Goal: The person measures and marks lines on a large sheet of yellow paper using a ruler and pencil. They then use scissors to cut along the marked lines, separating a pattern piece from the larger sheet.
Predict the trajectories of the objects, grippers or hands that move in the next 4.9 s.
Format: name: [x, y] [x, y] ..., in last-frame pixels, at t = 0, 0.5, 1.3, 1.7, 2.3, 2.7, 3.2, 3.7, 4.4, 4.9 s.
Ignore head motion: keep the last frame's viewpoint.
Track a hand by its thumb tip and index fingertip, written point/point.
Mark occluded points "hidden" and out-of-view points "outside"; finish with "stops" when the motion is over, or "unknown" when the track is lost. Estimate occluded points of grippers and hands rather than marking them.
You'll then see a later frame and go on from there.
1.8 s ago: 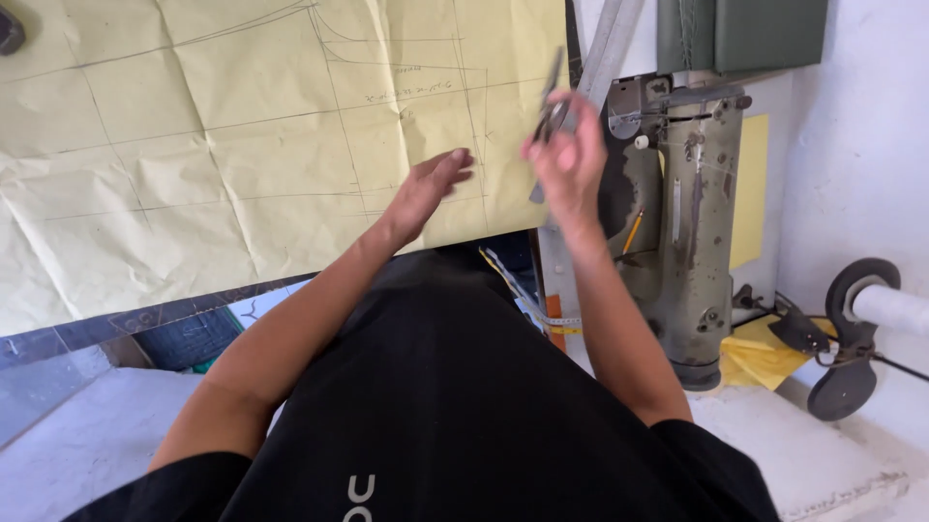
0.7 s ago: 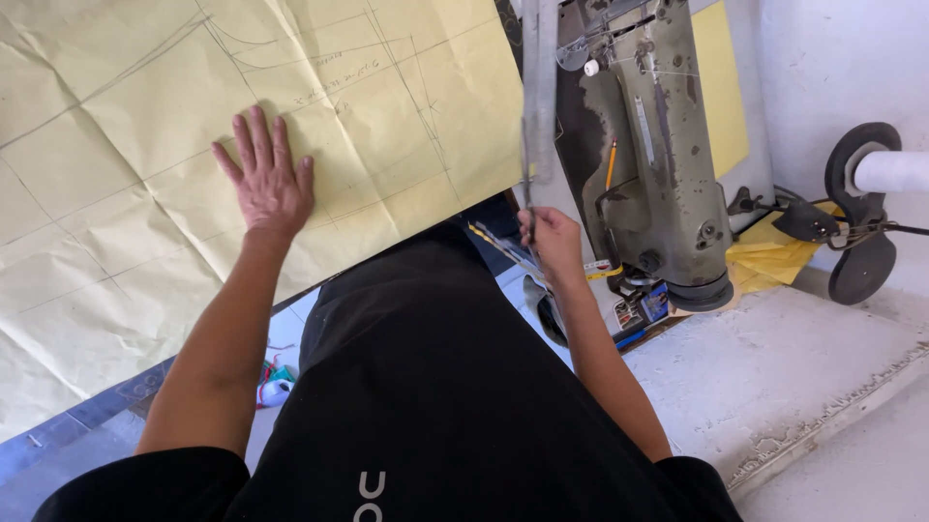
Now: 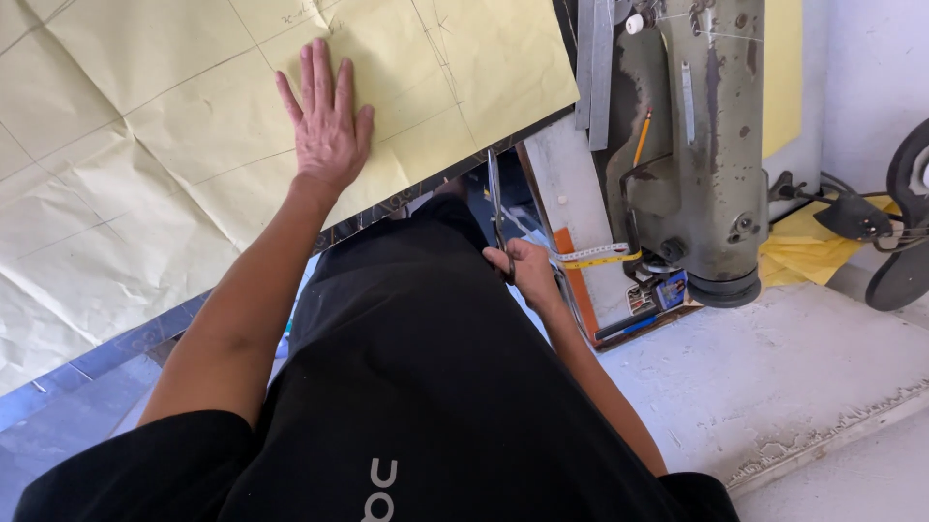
metal tailor scissors: [496, 212] [484, 187] [483, 174] [474, 154] [470, 129] [464, 106] [459, 97] [465, 82] [444, 30] [432, 7]
left hand: [367, 102]/[345, 50] [366, 76]/[337, 29] [372, 68]/[344, 16] [371, 67]/[344, 17] [371, 66]/[344, 16] [369, 66]/[342, 15] [368, 66]/[342, 15] [368, 66]/[342, 12] [365, 66]/[340, 14] [361, 61]/[337, 8]
right hand: [486, 250]/[512, 266] [473, 227]/[485, 242] [470, 215]/[499, 232] [457, 192]/[485, 211] [449, 167]/[480, 189] [441, 143]/[476, 167] [437, 135]/[469, 161] [454, 122]/[480, 150] [431, 77]/[464, 104] [417, 54]/[449, 83]

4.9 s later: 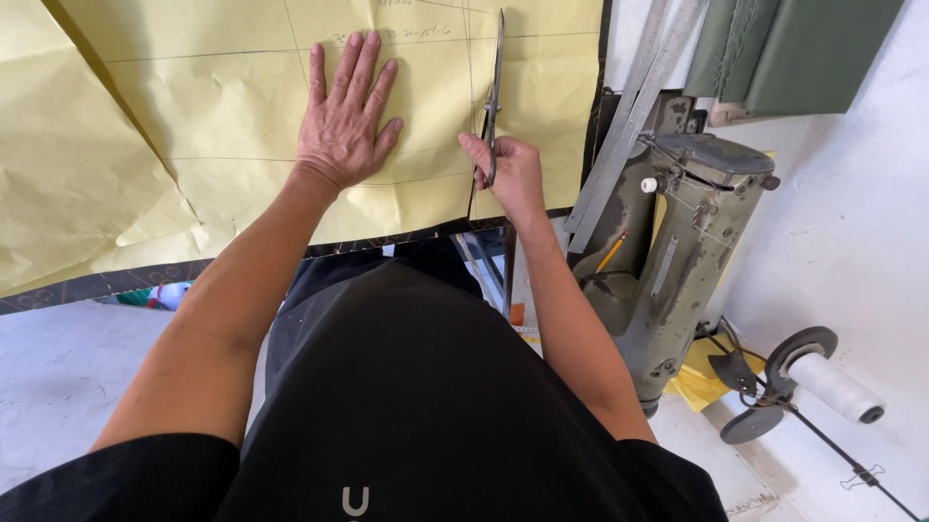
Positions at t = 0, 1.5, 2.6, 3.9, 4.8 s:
metal tailor scissors: [492, 104] [562, 22] [483, 66] [533, 8] outside
large yellow pattern paper: [211, 87] [211, 87] [236, 48] [241, 56] [253, 79]
left hand: [404, 119]/[397, 56] [509, 96]/[475, 79] [451, 86]/[446, 88] [457, 114]/[449, 118] [454, 115]/[445, 120]
right hand: [463, 139]/[481, 173] [593, 63]/[625, 48] [453, 114]/[474, 138] [556, 61]/[588, 53] [551, 42]/[577, 20]

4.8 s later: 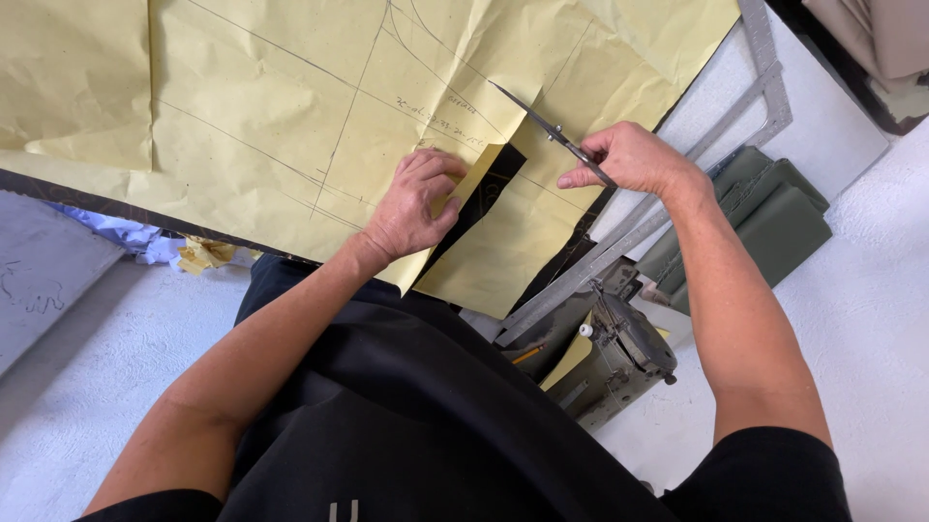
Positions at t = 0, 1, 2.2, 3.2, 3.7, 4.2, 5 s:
metal tailor scissors: [555, 135] [518, 107] [459, 68] [414, 47] [396, 30] [383, 13] [404, 139]
large yellow pattern paper: [298, 80] [286, 68] [256, 11] outside outside outside outside
left hand: [460, 201]/[450, 201] [375, 181]/[360, 183] [256, 133]/[240, 139] [215, 121]/[197, 134] [206, 125]/[191, 134] [200, 128]/[183, 135] [261, 144]/[246, 86]
right hand: [563, 189]/[588, 183] [529, 163]/[560, 160] [453, 133]/[487, 139] [380, 94]/[404, 125] [355, 71]/[373, 114] [342, 46]/[351, 93] [358, 160]/[380, 190]

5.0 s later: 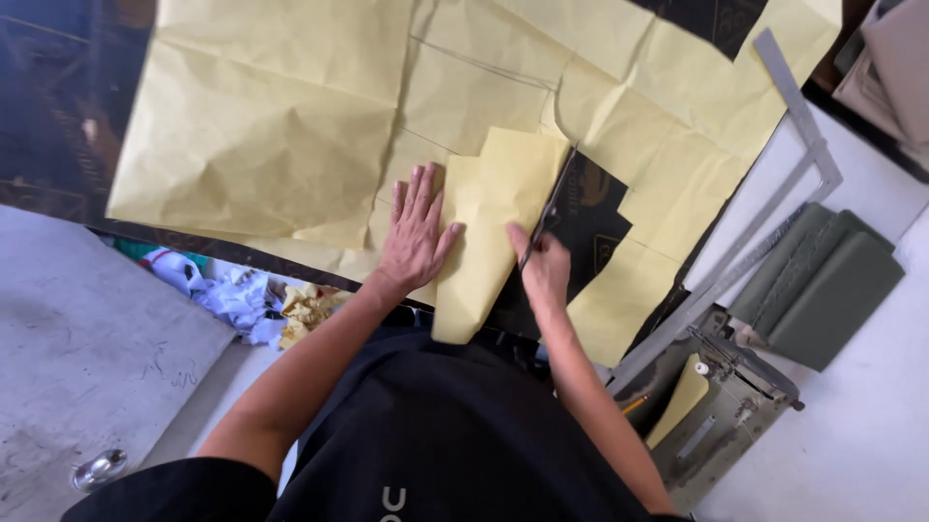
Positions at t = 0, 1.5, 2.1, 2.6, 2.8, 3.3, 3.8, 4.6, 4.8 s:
metal tailor scissors: [547, 212] [598, 193] [608, 128] [613, 114] [614, 114] [616, 104] [596, 98] [572, 94] [551, 86]
large yellow pattern paper: [421, 109] [395, 132] [389, 157] [395, 164] [391, 157] stops
left hand: [459, 221]/[446, 182] [512, 176]/[502, 143] [525, 170]/[515, 125] [525, 169]/[511, 125] [526, 168]/[511, 124] [526, 168]/[510, 124] [526, 171]/[510, 125] [518, 170]/[506, 122] [518, 171]/[505, 122]
right hand: [513, 229]/[524, 252] [584, 235]/[606, 249] [622, 166]/[635, 164] [628, 153]/[655, 141] [630, 153]/[654, 143] [635, 143]/[668, 122] [620, 140]/[655, 112] [594, 132]/[620, 119] [567, 130]/[593, 117]

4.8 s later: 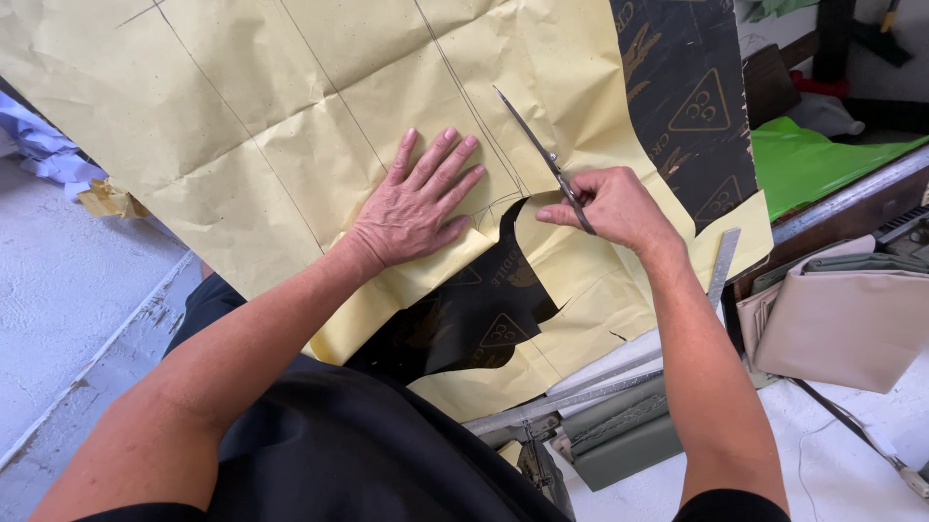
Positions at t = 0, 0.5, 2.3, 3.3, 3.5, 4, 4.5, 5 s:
metal tailor scissors: [552, 162] [533, 142] [522, 112] [484, 57] [485, 62] [473, 29] outside outside
large yellow pattern paper: [337, 94] [337, 94] hidden [290, 28] [284, 19] outside outside outside
right hand: [539, 217]/[569, 219] [518, 198]/[558, 203] [501, 170]/[569, 161] [466, 120]/[512, 134] [460, 111]/[504, 129] [452, 87]/[494, 103] [434, 72]/[498, 77] [431, 56]/[484, 75]

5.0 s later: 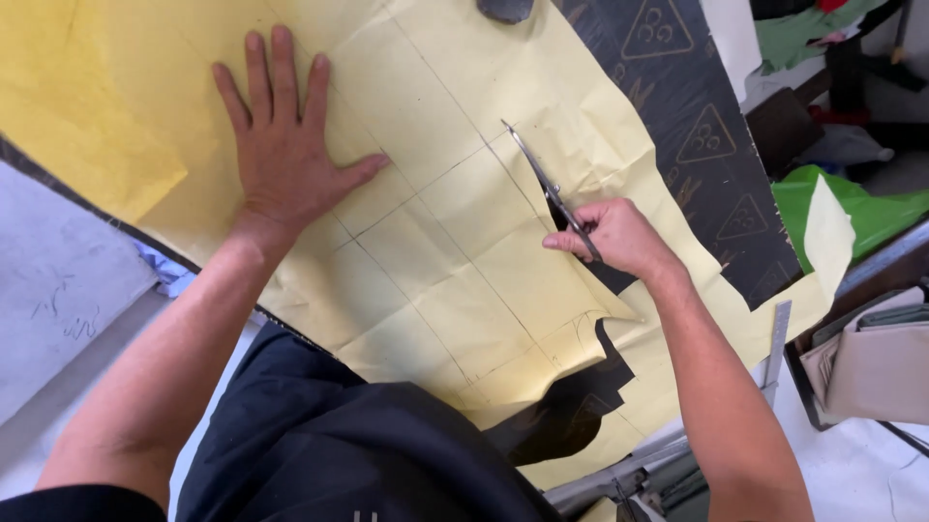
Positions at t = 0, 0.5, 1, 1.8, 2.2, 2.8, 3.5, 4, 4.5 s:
metal tailor scissors: [553, 194] [537, 159] [518, 138] [482, 83] [468, 55] [436, 7] outside outside outside
large yellow pattern paper: [414, 196] [409, 188] [406, 187] [406, 187] [384, 160] [371, 139] [349, 118] stops
left hand: [395, 153]/[325, 55] [390, 155]/[321, 54] [387, 151]/[318, 53] [366, 136]/[314, 49] [279, 13]/outside [280, 6]/outside [276, 7]/outside [283, 21]/outside [280, 19]/outside
right hand: [543, 242]/[585, 254] [526, 217]/[582, 215] [507, 197]/[572, 182] [474, 146]/[518, 155] [456, 123]/[513, 119] [429, 81]/[480, 85] [391, 40]/[468, 12] [377, 17]/[431, 31] [381, 19]/[431, 33]

